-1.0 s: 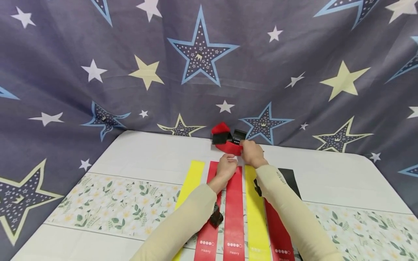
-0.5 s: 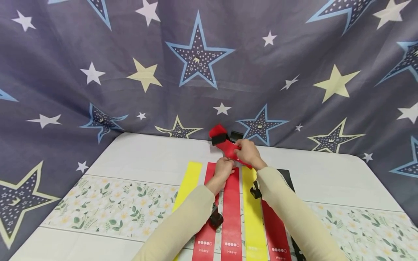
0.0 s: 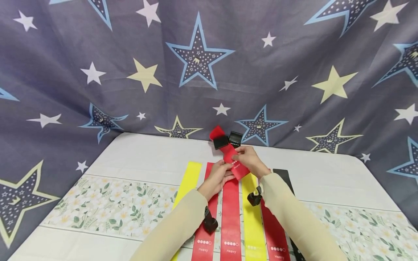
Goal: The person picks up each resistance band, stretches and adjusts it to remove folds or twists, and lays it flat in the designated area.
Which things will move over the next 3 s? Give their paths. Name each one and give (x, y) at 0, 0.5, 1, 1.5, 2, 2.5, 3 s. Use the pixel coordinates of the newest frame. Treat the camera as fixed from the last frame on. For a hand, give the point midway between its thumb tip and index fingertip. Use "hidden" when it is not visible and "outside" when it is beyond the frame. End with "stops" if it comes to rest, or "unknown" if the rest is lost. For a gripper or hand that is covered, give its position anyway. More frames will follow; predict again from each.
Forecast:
red resistance band: (229, 152) (228, 158) (230, 163) (235, 167) (238, 185) (249, 200) (261, 204)
left hand: (229, 162) (232, 175) (235, 184) (243, 200) (248, 217) (257, 235) (270, 245)
right hand: (228, 155) (231, 161) (231, 162) (233, 165) (226, 171) (230, 170) (245, 169)

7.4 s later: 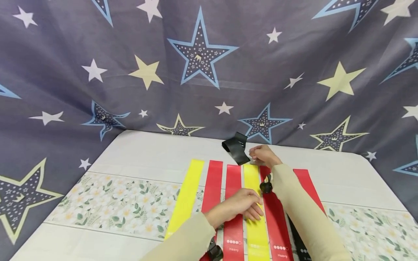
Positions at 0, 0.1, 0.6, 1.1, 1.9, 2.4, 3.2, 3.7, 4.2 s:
black resistance band: (236, 148) (236, 148) (235, 148) (233, 143) (227, 155) (232, 150) (243, 157) (252, 164) (260, 177)
left hand: (257, 202) (251, 197) (227, 172) (213, 156) (213, 150) (219, 149) (237, 168) (250, 185) (264, 204)
right hand: (245, 153) (244, 152) (236, 142) (238, 132) (232, 152) (225, 165) (247, 149) (252, 152) (258, 154)

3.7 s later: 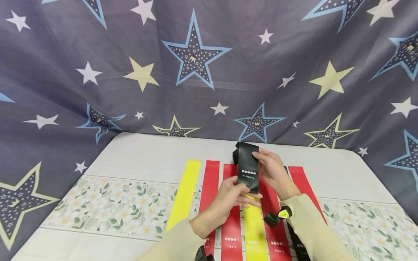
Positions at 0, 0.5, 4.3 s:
black resistance band: (247, 162) (255, 175) (330, 212)
left hand: (246, 183) (260, 201) (324, 253)
right hand: (247, 151) (253, 153) (307, 160)

